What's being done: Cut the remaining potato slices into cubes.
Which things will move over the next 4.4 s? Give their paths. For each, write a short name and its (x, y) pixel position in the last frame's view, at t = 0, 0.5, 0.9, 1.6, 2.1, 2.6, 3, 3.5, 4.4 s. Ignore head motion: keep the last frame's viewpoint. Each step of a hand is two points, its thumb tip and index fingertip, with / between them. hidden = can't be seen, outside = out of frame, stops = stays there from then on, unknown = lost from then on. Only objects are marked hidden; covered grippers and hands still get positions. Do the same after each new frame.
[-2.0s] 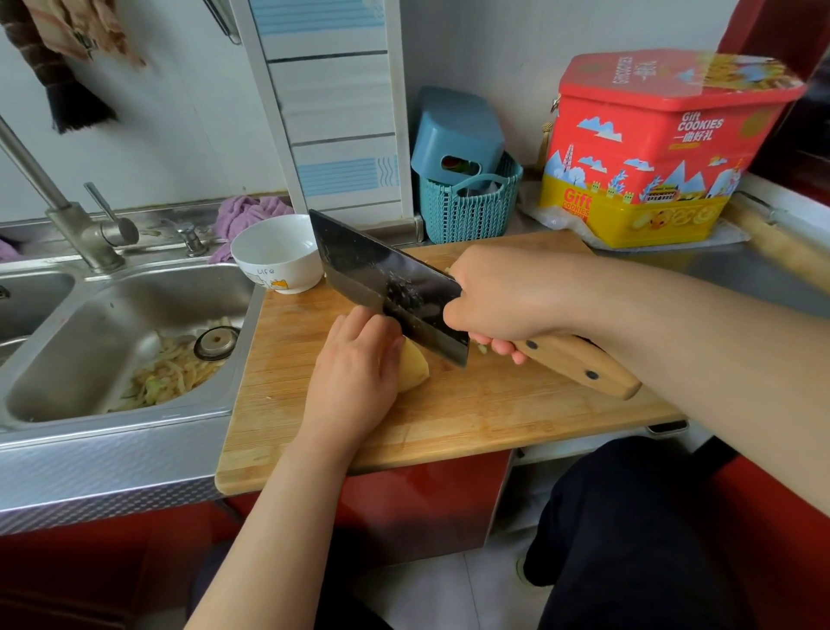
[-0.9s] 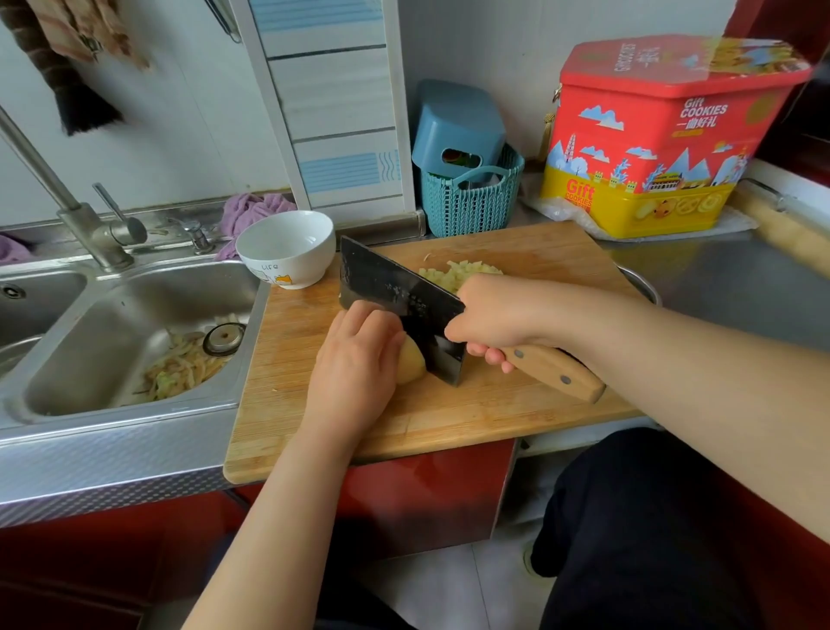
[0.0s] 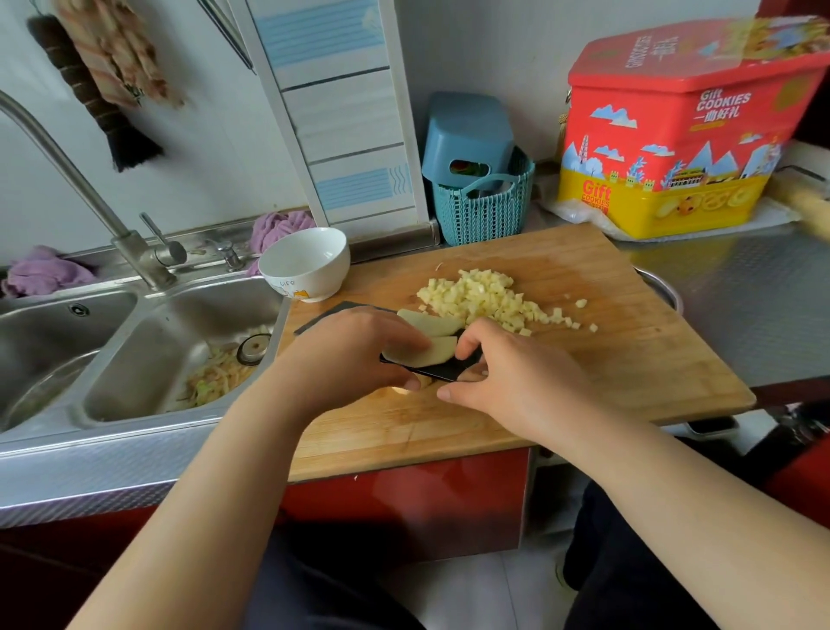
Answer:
cleaver with wooden handle: (441, 369) (442, 365) (445, 365) (431, 330) (432, 318) (410, 323) (405, 306) (401, 313) (429, 323)
peeled potato chunk: (407, 386) (407, 386) (407, 386) (407, 386) (399, 364) (410, 373) stops
stack of potato slices: (425, 340) (441, 332) (446, 334) (430, 361) stops
left hand: (424, 382)/(434, 337) (417, 337)/(427, 323) (430, 331)/(438, 321) (390, 206)/(394, 206) (428, 379)/(405, 335) (398, 354)/(396, 353) (399, 352)/(398, 348) (397, 352)/(396, 348) (401, 329)/(403, 297)
right hand: (433, 383)/(456, 354) (442, 394)/(471, 363) (437, 391)/(473, 364) (451, 343)/(458, 344) (468, 312)/(478, 347) (428, 349)/(466, 354) (444, 316)/(457, 325) (439, 321)/(450, 334) (432, 346)/(431, 303)

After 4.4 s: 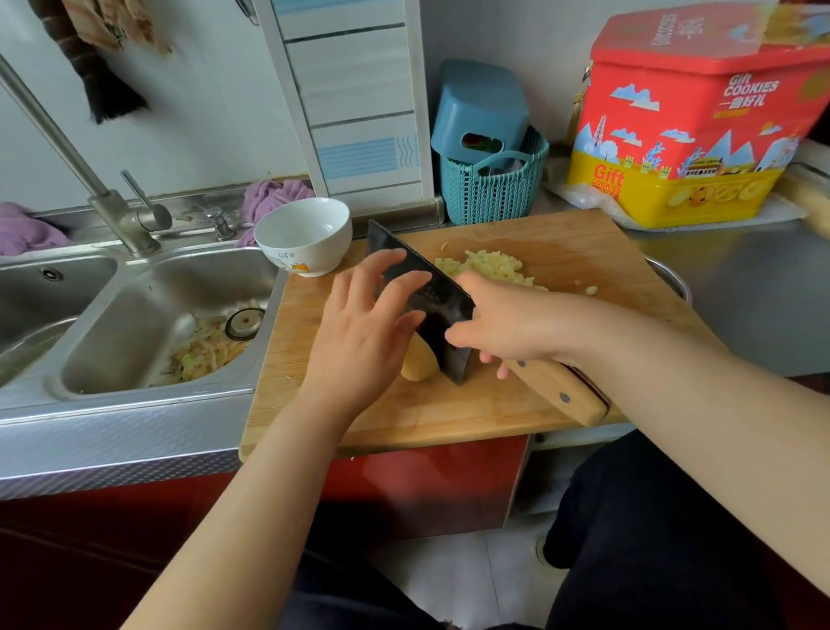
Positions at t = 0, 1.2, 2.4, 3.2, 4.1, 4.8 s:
cleaver with wooden handle: (441, 304) (417, 310) (409, 290) (425, 307) (417, 307) (401, 295)
left hand: (411, 308)/(415, 275) (399, 329)/(399, 279) (402, 335)/(401, 332) (401, 337)/(401, 334) (397, 339)/(398, 337) (392, 340)/(392, 338)
right hand: (445, 327)/(442, 283) (406, 335)/(467, 356) (446, 294)/(464, 313) (464, 328)/(470, 332) (443, 333)/(445, 324) (445, 304)/(463, 326)

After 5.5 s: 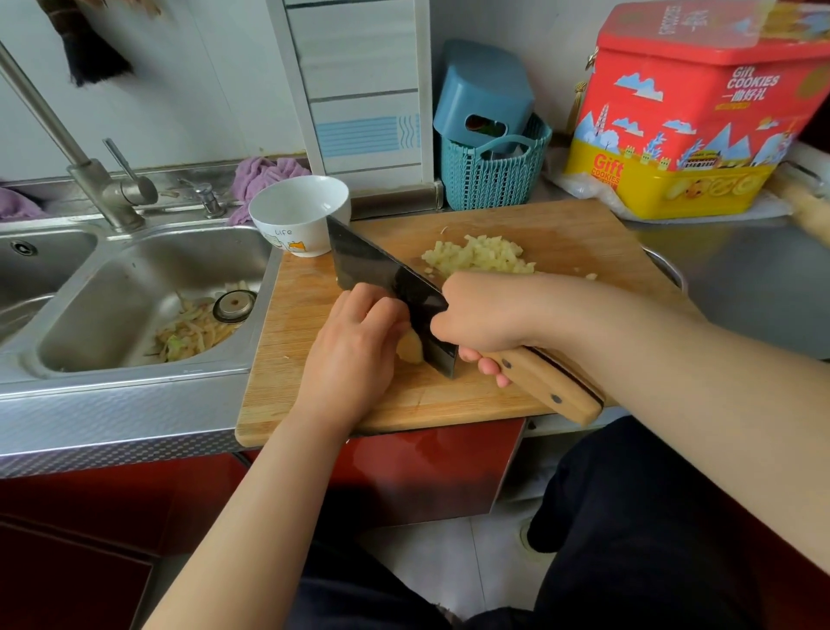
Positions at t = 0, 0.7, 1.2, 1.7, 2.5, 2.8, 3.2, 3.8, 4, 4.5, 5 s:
cleaver with wooden handle: (414, 296) (415, 293) (415, 275) (410, 276) (408, 301) (409, 299) (407, 298) (411, 299) (405, 302) (407, 278) (406, 270)
left hand: (398, 320)/(397, 319) (399, 320)/(398, 316) (391, 323)/(393, 319) (390, 323)/(389, 317) (383, 325)/(386, 319) (386, 325)/(389, 320) (386, 325)/(389, 319) (388, 326)/(389, 322) (393, 326)/(386, 317) (383, 327)/(383, 323) (384, 323)/(380, 318)
right hand: (445, 321)/(455, 341) (434, 321)/(442, 328) (449, 293)/(457, 300) (442, 293)/(451, 305) (428, 326)/(445, 345) (427, 333)/(427, 312) (407, 343)/(417, 310) (446, 329)/(447, 329) (442, 326)/(438, 320) (450, 300)/(456, 312) (450, 290)/(460, 300)

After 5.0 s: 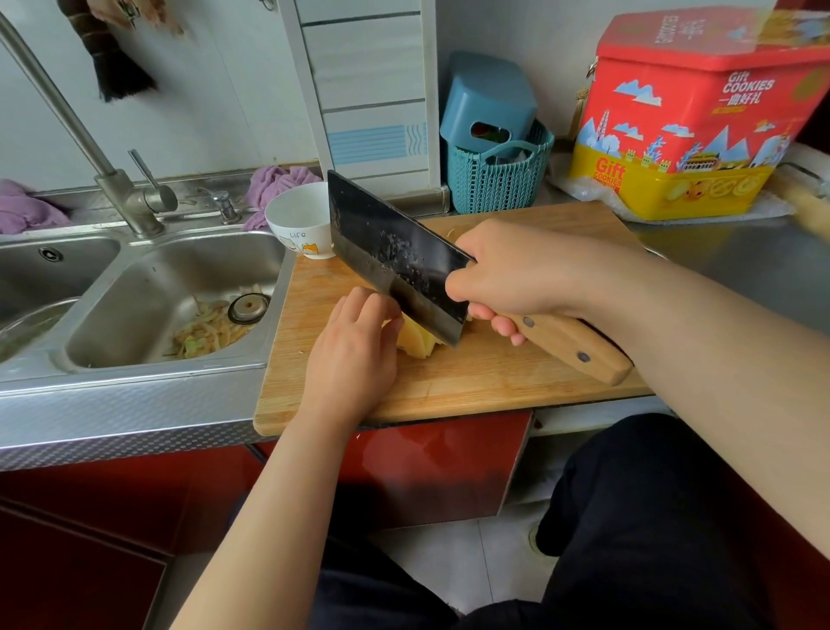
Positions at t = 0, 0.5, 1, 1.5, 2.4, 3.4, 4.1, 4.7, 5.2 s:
cleaver with wooden handle: (415, 265) (409, 270) (403, 274) (402, 278) (395, 286) (398, 289) (458, 236) (505, 246) (515, 247)
left hand: (394, 319)/(390, 314) (392, 322)/(391, 318) (391, 322)/(391, 319) (390, 323)/(390, 320) (392, 321)/(386, 321) (411, 345)/(397, 319) (416, 348)/(406, 298) (426, 348)/(444, 284) (423, 355)/(443, 284)
right hand: (457, 284)/(466, 292) (448, 285)/(453, 295) (440, 286)/(445, 302) (435, 293)/(445, 305) (430, 301)/(441, 318) (425, 326)/(430, 328) (482, 264)/(489, 264) (521, 286)/(528, 284) (531, 287)/(533, 286)

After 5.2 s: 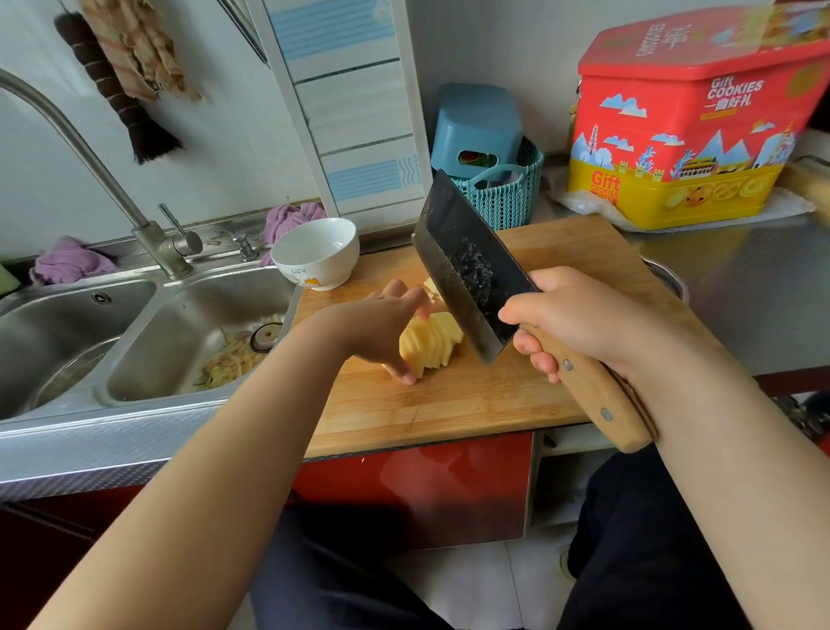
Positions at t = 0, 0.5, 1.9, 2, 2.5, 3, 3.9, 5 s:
cleaver with wooden handle: (480, 277) (490, 273) (515, 270) (506, 274) (470, 301) (449, 322) (460, 305) (457, 297)
peeled potato chunk: (407, 348) (400, 347) (360, 380) (360, 380) (360, 380) (384, 366) (449, 354) (456, 357)
stack of potato slices: (438, 335) (438, 335) (406, 308) (402, 306) (367, 298) (344, 310) stops
left hand: (413, 380)/(432, 310) (415, 365)/(411, 327) (424, 317)/(416, 284) (418, 314)/(412, 283) (383, 298)/(374, 269) (405, 391)/(386, 330) (459, 371)/(443, 343) (442, 339)/(442, 336)
right hand: (498, 314)/(500, 313) (505, 309)/(512, 311) (531, 312)/(540, 316) (524, 316)/(527, 319) (487, 331)/(483, 336) (462, 336)/(461, 342) (487, 323)/(494, 327) (491, 314)/(491, 326)

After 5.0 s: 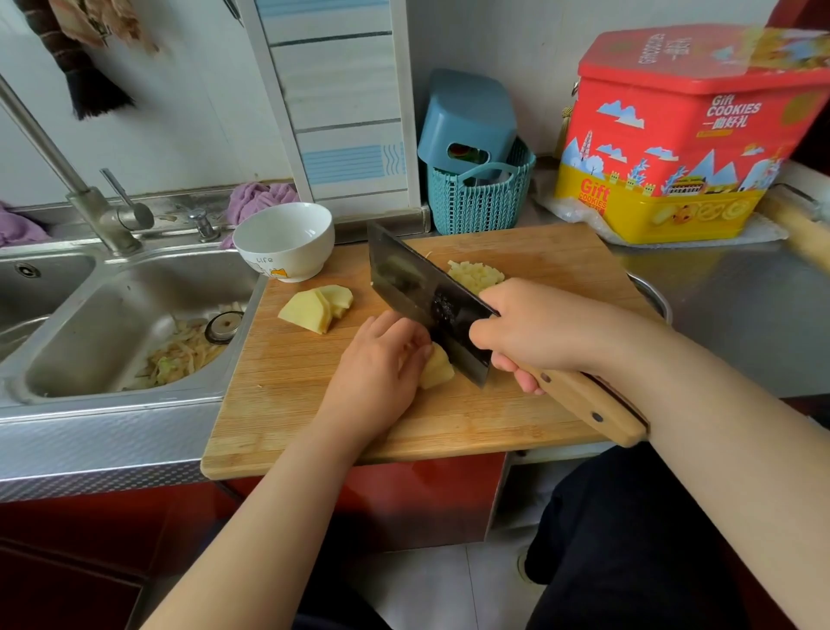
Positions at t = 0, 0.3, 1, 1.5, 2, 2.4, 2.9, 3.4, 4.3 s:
cleaver with wooden handle: (444, 307) (433, 301) (443, 314) (431, 309) (427, 324) (437, 309) (423, 317) (433, 327) (416, 327)
left hand: (422, 348)/(422, 346) (420, 343)/(424, 343) (415, 347)/(416, 349) (413, 347)/(416, 349) (414, 349)/(415, 346) (408, 351)/(411, 351) (408, 354)/(412, 349) (409, 354)/(407, 359) (405, 359)/(404, 355)
right hand: (479, 328)/(479, 340) (470, 314)/(479, 330) (484, 336)/(485, 348) (469, 322)/(475, 338) (467, 345)/(470, 362) (475, 325)/(481, 339) (459, 329)/(465, 349) (466, 343)/(473, 361) (456, 343)/(468, 375)

